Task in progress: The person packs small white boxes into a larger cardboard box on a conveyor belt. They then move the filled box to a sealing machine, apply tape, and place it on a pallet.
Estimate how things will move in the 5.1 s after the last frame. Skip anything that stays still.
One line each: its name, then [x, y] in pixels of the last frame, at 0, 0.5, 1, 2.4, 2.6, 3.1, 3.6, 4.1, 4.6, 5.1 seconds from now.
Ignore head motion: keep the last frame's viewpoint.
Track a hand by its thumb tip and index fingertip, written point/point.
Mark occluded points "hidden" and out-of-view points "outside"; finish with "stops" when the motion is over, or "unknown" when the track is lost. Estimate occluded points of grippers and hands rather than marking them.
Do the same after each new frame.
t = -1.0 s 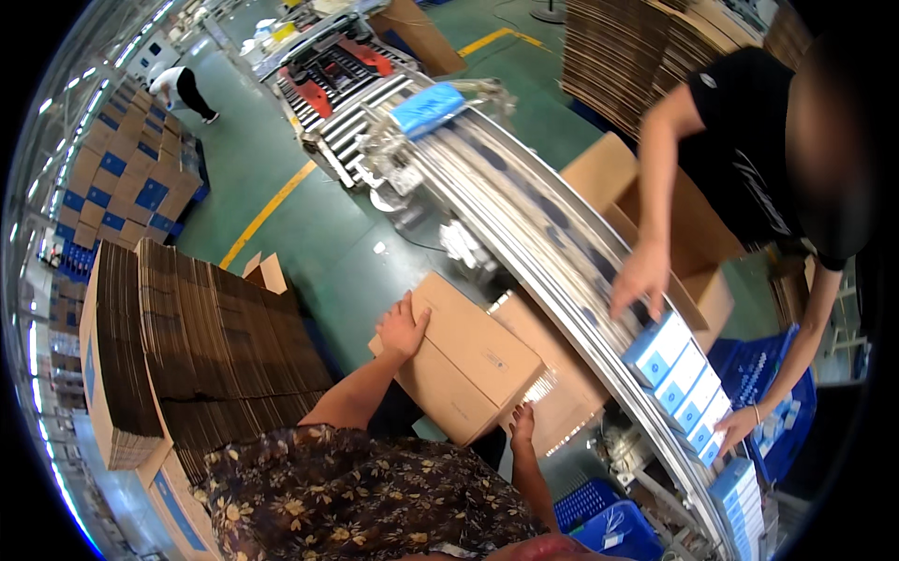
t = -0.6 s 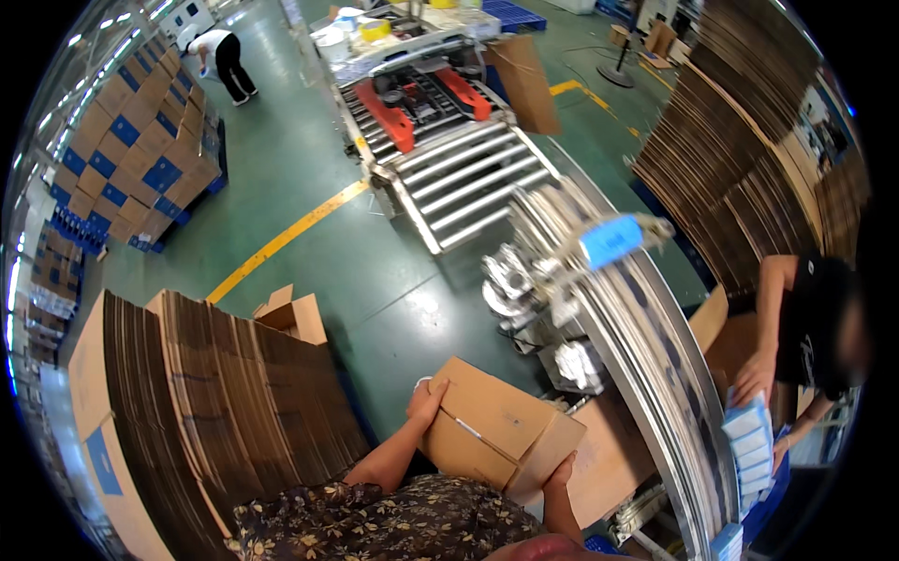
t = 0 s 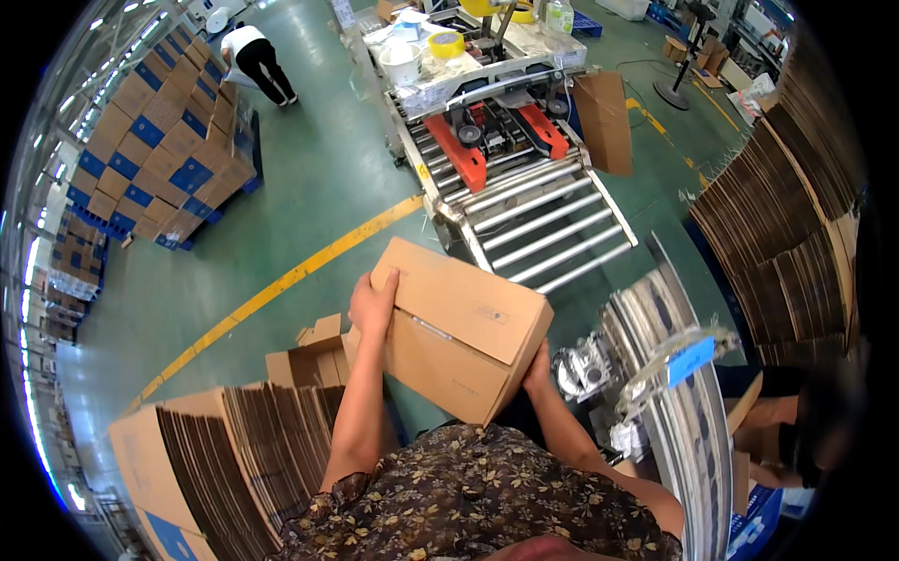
closed cardboard box with blue panel: [457, 330] [547, 255] [543, 256] [530, 214] [526, 206] [526, 195] [558, 214] [553, 213] stops
left hand: [399, 271]/[378, 275] [577, 232]/[580, 208] [552, 227]/[574, 214] [514, 226]/[533, 224] [516, 223]/[534, 221] [519, 217]/[536, 215] [521, 217]/[539, 217] [518, 215]/[535, 216] stops
right hand: [547, 336]/[525, 329] [606, 289]/[595, 283] [603, 265]/[617, 274] [503, 141]/[499, 128] [499, 130]/[496, 116] [479, 113]/[482, 102] [480, 92]/[485, 86] [465, 88]/[469, 81] [464, 83]/[466, 79] [475, 96]/[479, 88]

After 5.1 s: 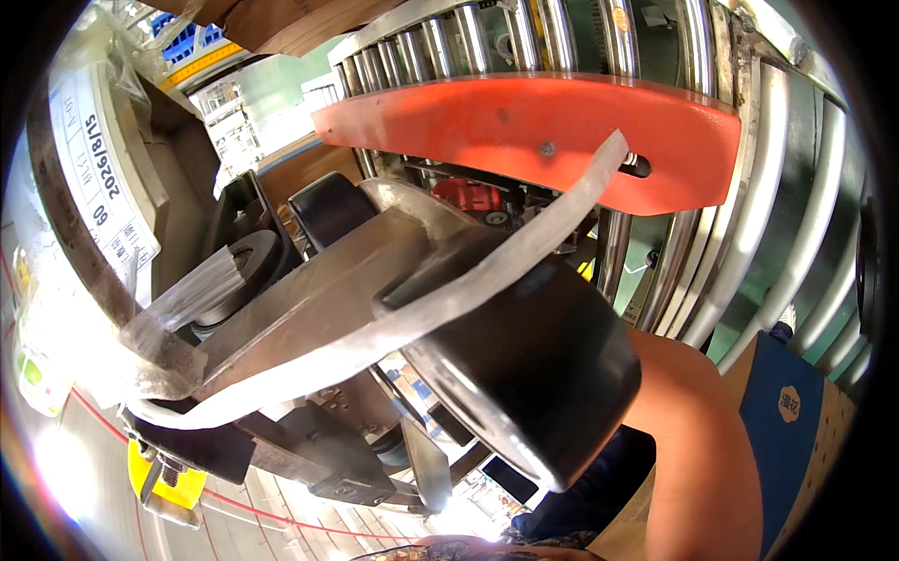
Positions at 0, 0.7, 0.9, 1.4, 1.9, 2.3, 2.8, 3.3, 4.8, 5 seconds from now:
closed cardboard box with blue panel: [773, 446] [766, 446] [765, 450] [790, 471] [752, 494] [774, 477] [742, 299] [697, 199] stops
left hand: [654, 560]/[693, 545] [656, 557]/[697, 541] [655, 556]/[696, 541] [657, 551]/[696, 540] [662, 556]/[696, 552] outside [596, 506]/[594, 506] [570, 445]/[573, 434] [325, 245]/[329, 240] [297, 221]/[296, 215]
right hand: [402, 315]/[378, 298] [383, 280]/[367, 266] [409, 249]/[400, 236] [415, 263]/[407, 233] unknown

